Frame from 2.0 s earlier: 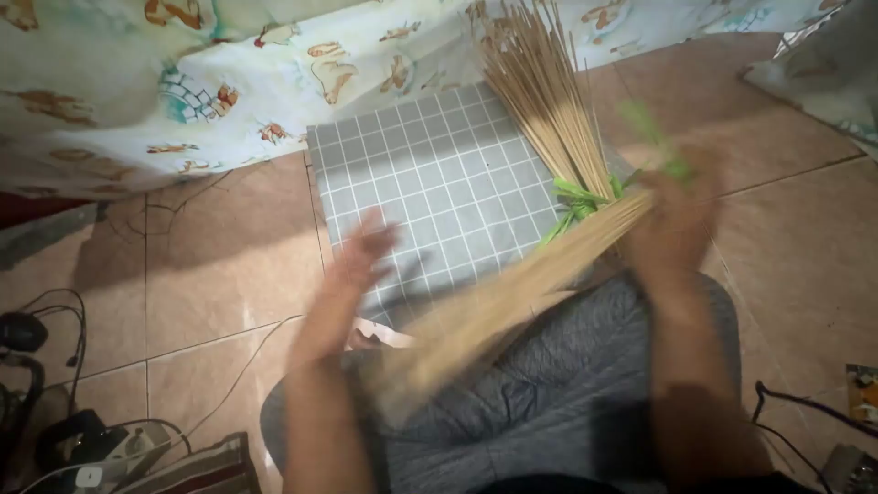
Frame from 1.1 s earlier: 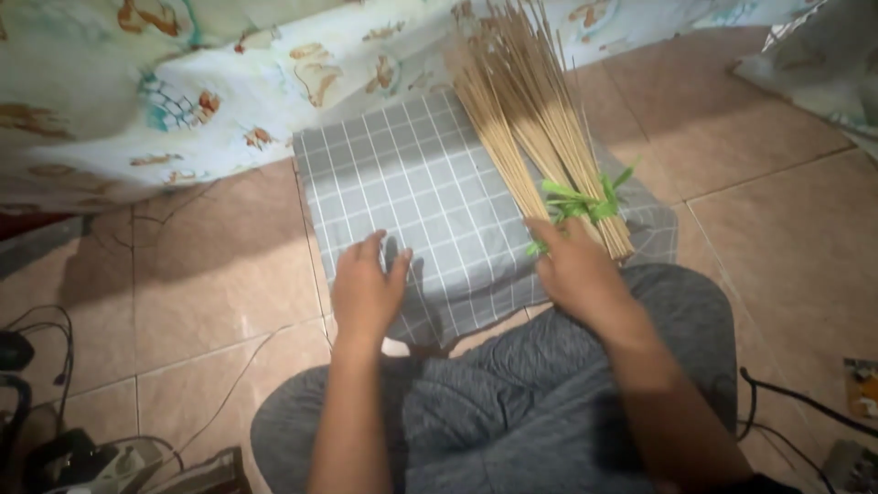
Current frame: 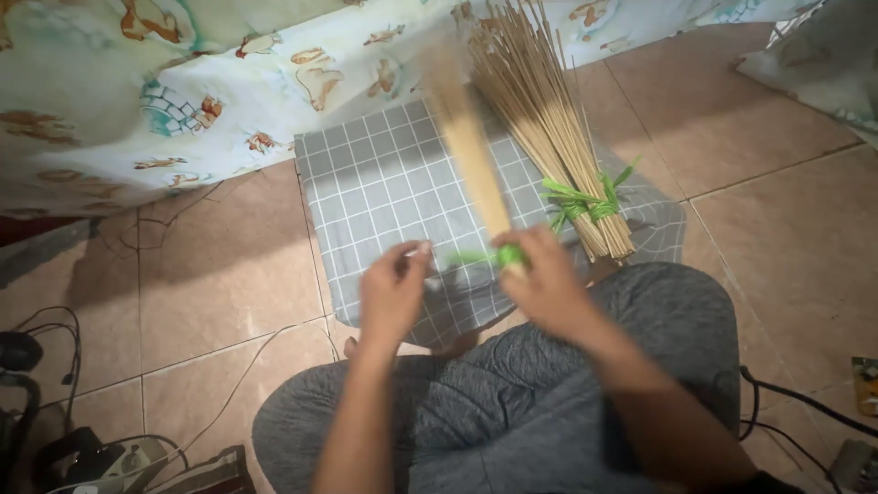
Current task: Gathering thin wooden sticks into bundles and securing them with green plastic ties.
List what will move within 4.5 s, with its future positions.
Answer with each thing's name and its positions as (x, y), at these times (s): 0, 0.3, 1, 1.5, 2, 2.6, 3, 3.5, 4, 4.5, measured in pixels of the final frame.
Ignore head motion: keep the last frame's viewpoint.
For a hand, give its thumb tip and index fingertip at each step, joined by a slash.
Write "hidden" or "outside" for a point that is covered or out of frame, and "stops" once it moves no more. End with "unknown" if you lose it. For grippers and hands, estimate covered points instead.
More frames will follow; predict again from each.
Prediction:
bundle of thin wooden sticks: (479, 172) (372, 185) (369, 227) (391, 268) (308, 246) (259, 231) (425, 243) (407, 193) (381, 191) (369, 191)
green plastic tie: (505, 255) (421, 320) hidden hidden hidden hidden (401, 395) (468, 325) (462, 308) (448, 313)
left hand: (424, 250)/(422, 249) (420, 267)/(401, 242) (305, 303)/(310, 272) (326, 317)/(338, 283) (265, 300)/(265, 281) (242, 321)/(229, 306) (425, 313)/(437, 304) (452, 265)/(461, 245) (425, 231)/(449, 222) (437, 239)/(435, 232)
right hand: (509, 273)/(494, 243) (490, 292)/(501, 240) (575, 228)/(598, 179) (577, 228)/(600, 181) (578, 231)/(600, 184) (576, 234)/(600, 187) (576, 217)/(613, 172) (474, 324)/(455, 259) (453, 327)/(455, 272) (461, 310)/(457, 298)

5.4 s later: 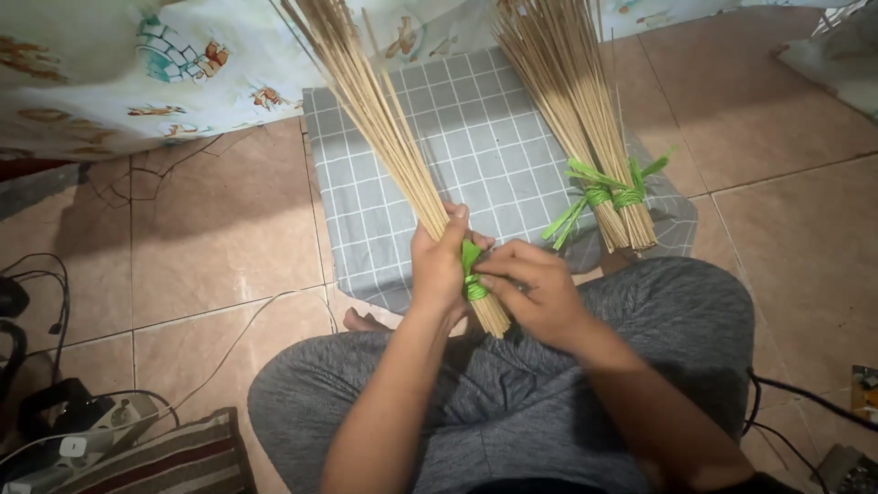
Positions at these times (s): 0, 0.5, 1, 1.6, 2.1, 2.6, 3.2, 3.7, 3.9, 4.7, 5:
bundle of thin wooden sticks: (399, 158) (408, 165) (326, 162) (319, 145) (316, 152) (299, 173) (368, 176) (378, 168) (381, 171) (328, 162) (359, 179)
green plastic tie: (473, 284) (477, 303) (448, 303) (488, 295) (477, 304) (523, 176) (495, 153) stops
left hand: (458, 209)/(454, 209) (474, 226)/(469, 213) (411, 208)/(428, 223) (449, 204)/(447, 240) (435, 203)/(441, 237) (407, 217)/(410, 234) (444, 214)/(443, 245) (454, 215)/(464, 254) (444, 219)/(463, 239) (355, 229)/(320, 206) (379, 226)/(334, 200)
right hand: (482, 278)/(475, 272) (509, 288)/(514, 309) (596, 235)/(554, 284) (465, 296)/(478, 257) (465, 310)/(457, 291) (512, 176)/(523, 158) (481, 274)/(495, 258) (450, 323)/(462, 252) (451, 306)/(458, 254) (477, 258)/(501, 204) (476, 267)/(486, 214)

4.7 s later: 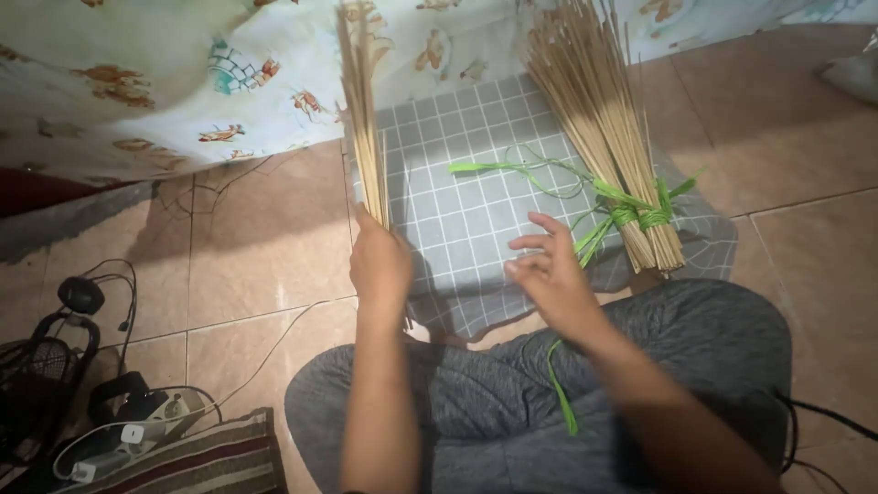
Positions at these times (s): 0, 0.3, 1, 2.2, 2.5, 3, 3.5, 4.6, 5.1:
bundle of thin wooden sticks: (370, 172) (397, 188) (405, 191) (410, 184) (410, 184) (409, 184) (396, 185) (396, 153) (396, 153)
bundle of thin wooden sticks: (621, 140) (621, 140) (621, 140) (616, 131) (621, 134) (623, 116) (633, 129) (508, 143) (441, 186)
green plastic tie: (653, 214) (653, 214) (653, 214) (646, 206) (652, 210) (661, 199) (671, 203) (592, 231) (546, 269)
left hand: (391, 235)/(360, 212) (414, 233)/(372, 207) (422, 231)/(391, 234) (420, 225)/(393, 222) (442, 236)/(391, 208) (429, 232)/(396, 196) (416, 229)/(397, 197) (423, 219)/(383, 212) (480, 216)/(480, 198)
right hand: (508, 267)/(533, 216) (506, 276)/(518, 225) (565, 243)/(565, 227) (674, 188)/(684, 166) (638, 223)/(687, 164) (655, 213)/(711, 141) (668, 218)/(731, 140) (589, 251)/(605, 178) (541, 291)/(549, 208)

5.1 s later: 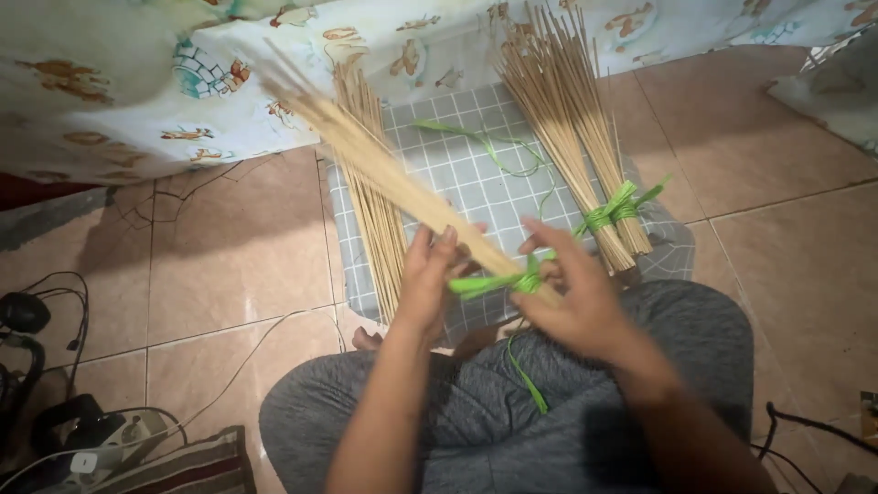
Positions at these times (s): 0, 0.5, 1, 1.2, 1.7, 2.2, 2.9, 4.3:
bundle of thin wooden sticks: (418, 199) (356, 191) (371, 191) (363, 193) (368, 190) (366, 206) (345, 188) (423, 189)
green plastic tie: (524, 280) (459, 310) (456, 312) (458, 308) (460, 308) (456, 325) (490, 326) (533, 186)
left hand: (457, 228)/(456, 209) (410, 212)/(423, 211) (428, 212)/(441, 216) (417, 212)/(432, 215) (424, 213)/(437, 217) (396, 213)/(419, 206) (436, 227)/(440, 245) (458, 235)/(434, 214)
right hand: (519, 301)/(525, 218) (460, 322)/(457, 280) (476, 305)/(467, 307) (482, 307)/(472, 303) (473, 303)/(471, 301) (593, 251)/(551, 305) (463, 330)/(453, 304) (452, 318)/(452, 276)

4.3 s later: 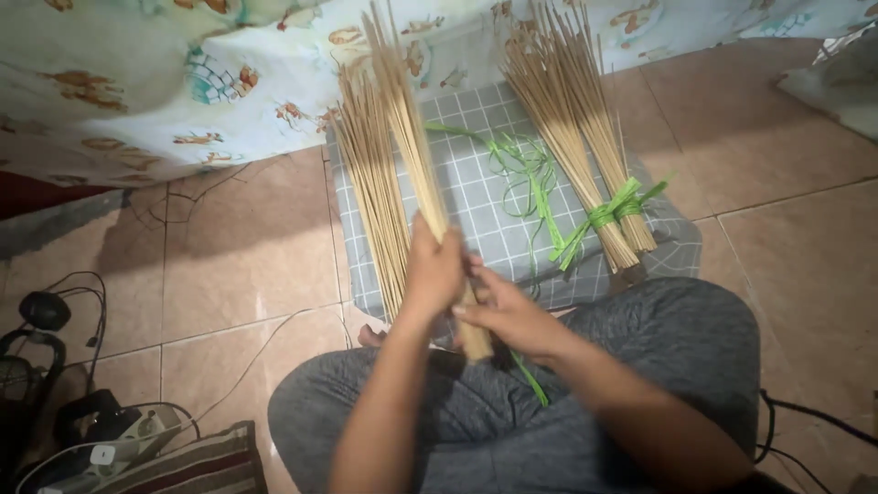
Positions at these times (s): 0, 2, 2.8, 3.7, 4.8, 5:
bundle of thin wooden sticks: (569, 151) (569, 151) (570, 152) (452, 180) (399, 189) (396, 189)
green plastic tie: (598, 217) (598, 217) (594, 216) (536, 275) (460, 305) (460, 303)
left hand: (461, 233)/(439, 212) (443, 243)/(406, 214) (444, 232)/(428, 214) (471, 244)/(479, 207) (450, 228)/(438, 231) (447, 224)/(446, 232)
right hand: (456, 314)/(457, 273) (652, 488)/(653, 480) (598, 239)/(612, 208) (540, 308)/(530, 245) (477, 303)/(472, 301) (478, 303)/(473, 298)

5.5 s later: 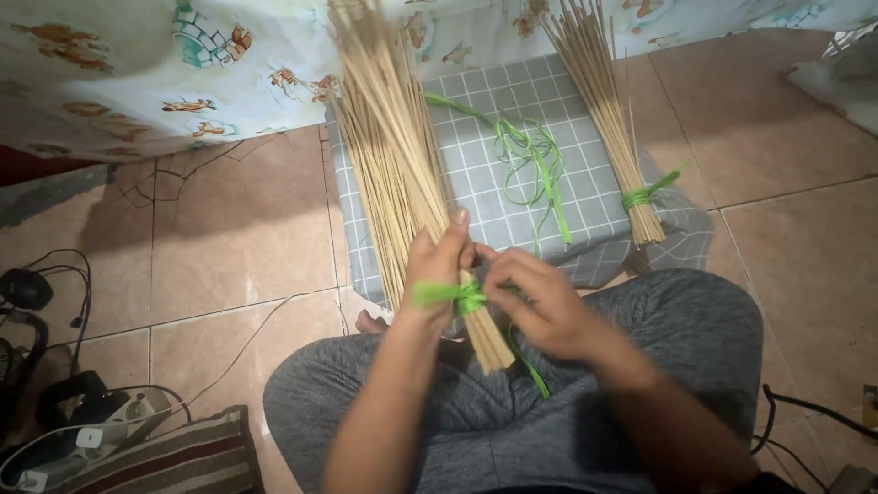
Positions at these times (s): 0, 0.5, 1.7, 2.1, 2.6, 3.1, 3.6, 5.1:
bundle of thin wooden sticks: (423, 185) (381, 177) (234, 214) (348, 177) (405, 173) (409, 169) (394, 159) (411, 162)
green plastic tie: (468, 296) (463, 302) (565, 249) (573, 189) stops
left hand: (460, 206)/(460, 245) (421, 211)/(438, 253) (329, 208)/(353, 238) (421, 201)/(442, 220) (470, 209)/(487, 242) (439, 212)/(403, 202) (401, 196)/(374, 148) (421, 186)/(377, 161)
right hand: (488, 293)/(482, 296) (615, 220)/(546, 201) (537, 250)/(531, 216) (601, 128)/(620, 98) (471, 325)/(463, 293) (468, 298)/(480, 247) (496, 265)/(506, 218) (641, 210)/(682, 163)

